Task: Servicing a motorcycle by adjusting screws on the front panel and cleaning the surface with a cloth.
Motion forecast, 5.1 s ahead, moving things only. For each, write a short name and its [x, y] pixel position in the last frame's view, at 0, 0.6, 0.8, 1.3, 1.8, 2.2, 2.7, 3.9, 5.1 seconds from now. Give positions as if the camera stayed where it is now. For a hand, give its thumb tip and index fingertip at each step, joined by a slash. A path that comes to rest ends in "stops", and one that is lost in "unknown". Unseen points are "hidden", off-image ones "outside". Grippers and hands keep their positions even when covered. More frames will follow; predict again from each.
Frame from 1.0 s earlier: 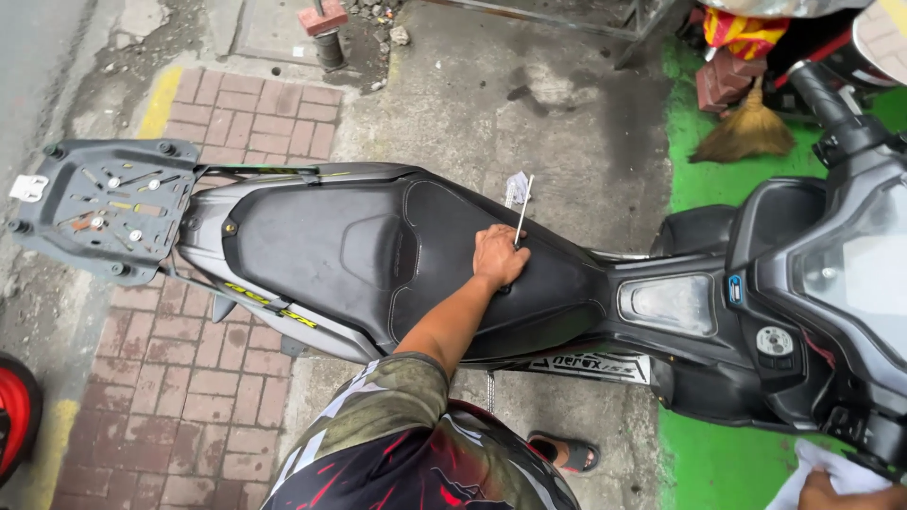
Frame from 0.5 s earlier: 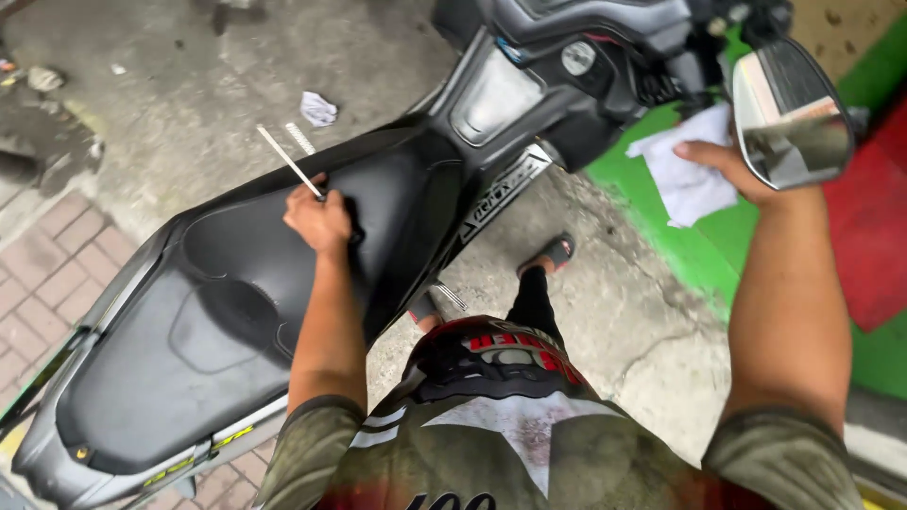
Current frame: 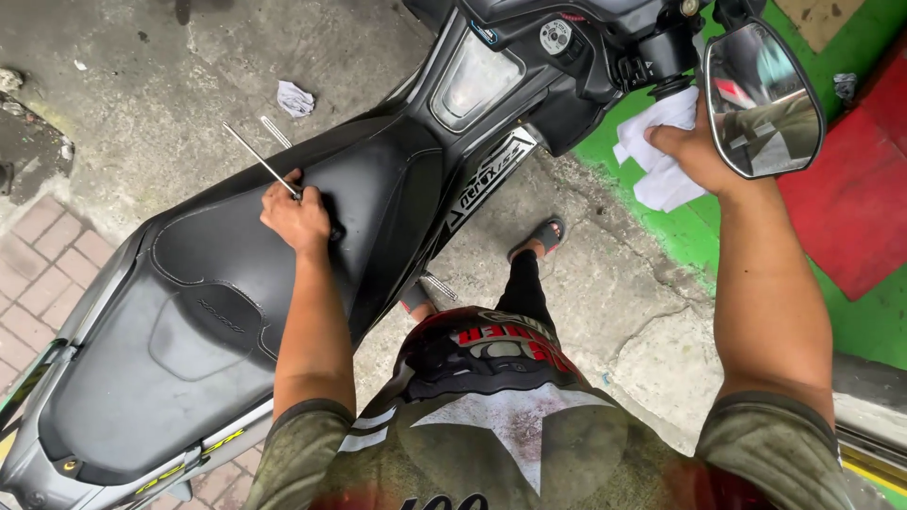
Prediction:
right hand: [652, 126]/[675, 71] [651, 127]/[714, 75] [666, 127]/[691, 90] [656, 121]/[691, 73] [654, 115]/[689, 59] [653, 118]/[679, 75] [657, 113]/[682, 59] [650, 122]/[686, 72] [659, 114]/[700, 83]

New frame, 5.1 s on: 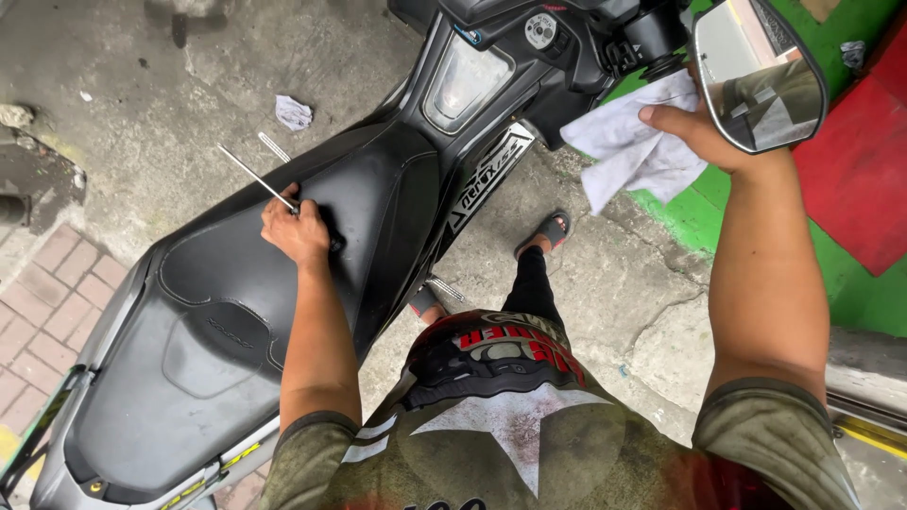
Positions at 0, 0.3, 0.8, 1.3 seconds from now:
right hand: [647, 107]/[688, 72] [637, 112]/[664, 87] [643, 111]/[653, 108] [635, 114]/[659, 101]

